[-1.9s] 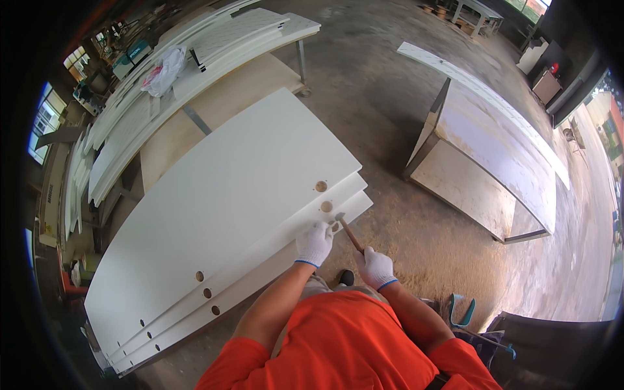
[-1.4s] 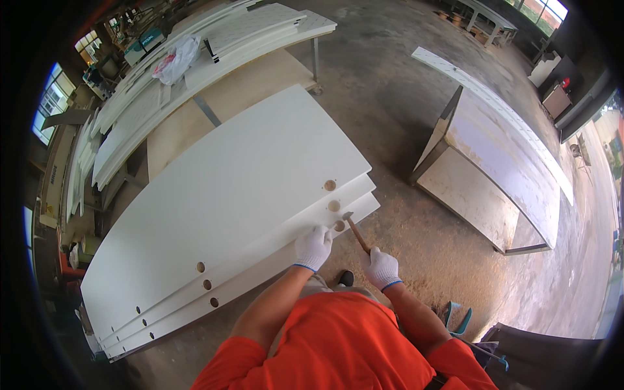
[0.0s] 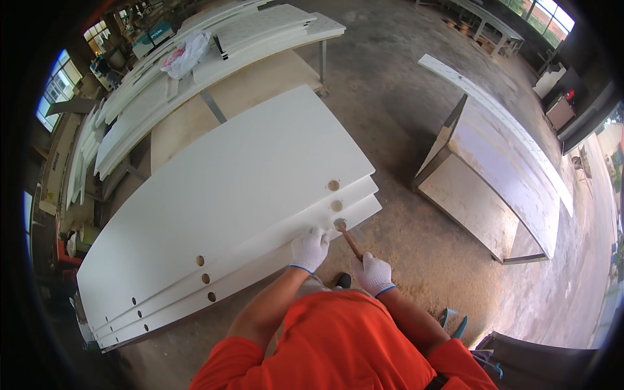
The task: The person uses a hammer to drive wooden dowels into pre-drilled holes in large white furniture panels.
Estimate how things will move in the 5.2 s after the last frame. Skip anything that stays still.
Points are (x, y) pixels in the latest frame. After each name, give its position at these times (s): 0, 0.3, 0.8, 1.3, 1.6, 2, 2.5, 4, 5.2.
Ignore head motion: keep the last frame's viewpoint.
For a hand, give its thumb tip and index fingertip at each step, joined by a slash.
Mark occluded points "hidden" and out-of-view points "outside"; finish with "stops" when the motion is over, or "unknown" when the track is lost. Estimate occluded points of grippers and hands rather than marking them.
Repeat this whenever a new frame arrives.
wooden-handled hammer: (351, 243) (346, 239) (353, 242) (362, 218) (356, 212) (357, 216) (359, 216) (341, 244) (352, 228)
left hand: (326, 234)/(323, 235) (321, 232)/(318, 234) (330, 216)/(328, 215) (338, 202)/(333, 204) (337, 203)/(333, 205) (336, 204)/(333, 206) (337, 203)/(334, 205) (348, 243)/(350, 249) (353, 246)/(351, 242)
right hand: (354, 261)/(365, 264) (349, 259)/(360, 262) (357, 260)/(368, 263) (362, 239)/(369, 246) (357, 234)/(366, 239) (360, 234)/(369, 238) (359, 237)/(367, 243) (349, 257)/(355, 250) (358, 251)/(367, 249)

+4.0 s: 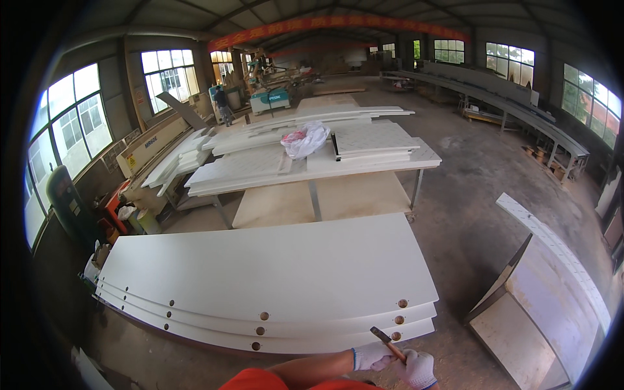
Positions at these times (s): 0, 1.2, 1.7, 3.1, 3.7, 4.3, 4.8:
wooden-handled hammer: (394, 348) (409, 338) (403, 348) (429, 352) (416, 334) (421, 318) (465, 331)
left hand: (398, 350)/(398, 355) (403, 352)/(402, 350) (403, 355)/(403, 356) (401, 318)/(401, 317) (401, 320)/(399, 319) (406, 337)/(408, 334) (408, 353)/(407, 357)
right hand: (396, 359)/(403, 355) (406, 356)/(414, 356) (408, 358)/(415, 356) (412, 361)/(411, 367) (410, 351)/(411, 358) (411, 340)/(410, 340) (449, 334)/(443, 338)

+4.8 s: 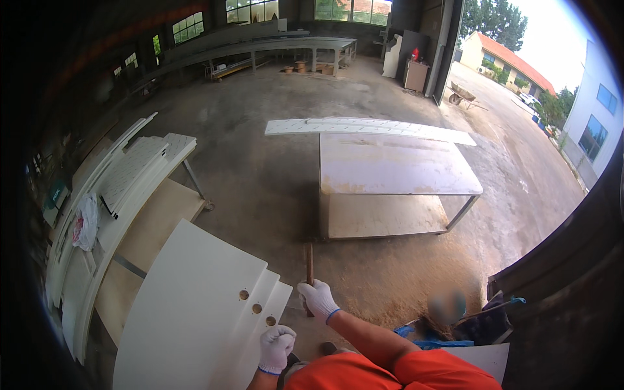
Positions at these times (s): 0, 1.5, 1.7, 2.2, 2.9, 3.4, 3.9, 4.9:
wooden-handled hammer: (309, 269) (284, 296) (284, 296) (288, 296) (325, 295) (317, 296) (300, 301) (305, 304)
left hand: (286, 331)/(289, 335) (279, 329)/(276, 326) (280, 329)/(277, 325) (270, 320)/(269, 317) (254, 306)/(252, 307) (256, 303)/(254, 305) (257, 301)/(256, 303) (253, 305)/(251, 304)
right hand: (299, 284)/(299, 291) (290, 326)/(286, 327) (290, 327)/(287, 328) (294, 328)/(293, 327) (321, 321)/(326, 324) (315, 321)/(317, 323) (306, 323)/(309, 325) (311, 326)/(313, 328)

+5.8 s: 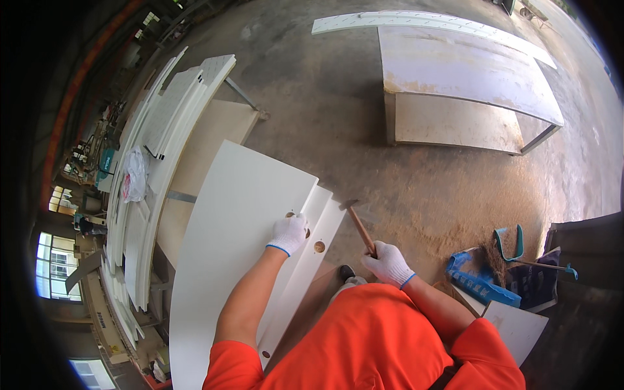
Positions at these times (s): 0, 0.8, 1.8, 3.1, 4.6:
wooden-handled hammer: (361, 229) (361, 229) (337, 236) (329, 227) (318, 251)
left hand: (302, 224)/(300, 224) (304, 225)/(302, 226) (307, 230)/(305, 227) (293, 242)/(295, 241) (311, 272)/(313, 278)
right hand: (364, 256)/(368, 256) (363, 255)/(366, 254) (352, 254)/(361, 250) (341, 241)/(355, 237) (317, 269)/(318, 264)

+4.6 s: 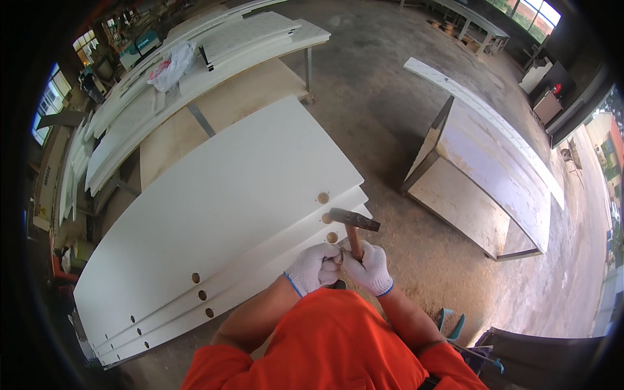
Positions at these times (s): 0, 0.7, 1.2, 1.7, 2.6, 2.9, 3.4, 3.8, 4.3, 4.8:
wooden-handled hammer: (353, 238) (362, 224) (360, 225) (363, 220) (401, 240) (402, 243) (378, 242) (340, 242) (331, 236) (331, 235)
left hand: (336, 254)/(336, 259) (340, 261)/(345, 256) (340, 255)/(343, 252) (337, 251)/(340, 241) (310, 221)/(309, 219) (309, 220)/(308, 217) (310, 221)/(307, 217) (310, 223)/(308, 218) stops
right hand: (344, 253)/(344, 250) (354, 260)/(358, 270) (351, 255)/(355, 264) (348, 252)/(348, 253) (379, 259)/(381, 263) (379, 262)/(382, 266) (368, 266)/(371, 268) (349, 263)/(354, 264) (338, 257)/(346, 256) (338, 254)/(347, 255)

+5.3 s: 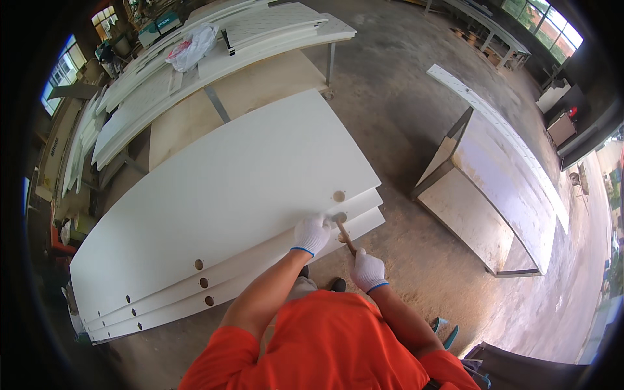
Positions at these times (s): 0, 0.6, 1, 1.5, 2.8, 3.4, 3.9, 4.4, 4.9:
wooden-handled hammer: (347, 238) (347, 233) (361, 236) (363, 216) (360, 205) (354, 212) (349, 215) (348, 214) (344, 222)
left hand: (328, 220)/(327, 218) (315, 225)/(314, 221) (328, 197)/(326, 198) (342, 196)/(339, 197) (330, 199)/(329, 199) (326, 200)/(326, 201) (327, 202)/(327, 201) (320, 196)/(320, 196) (315, 195)/(315, 192)
right hand: (350, 255)/(359, 256) (350, 253)/(360, 257) (360, 259)/(367, 261) (361, 237)/(365, 241) (358, 228)/(366, 231) (351, 233)/(359, 239) (346, 235)/(356, 241) (344, 235)/(355, 239) (350, 241)/(361, 243)

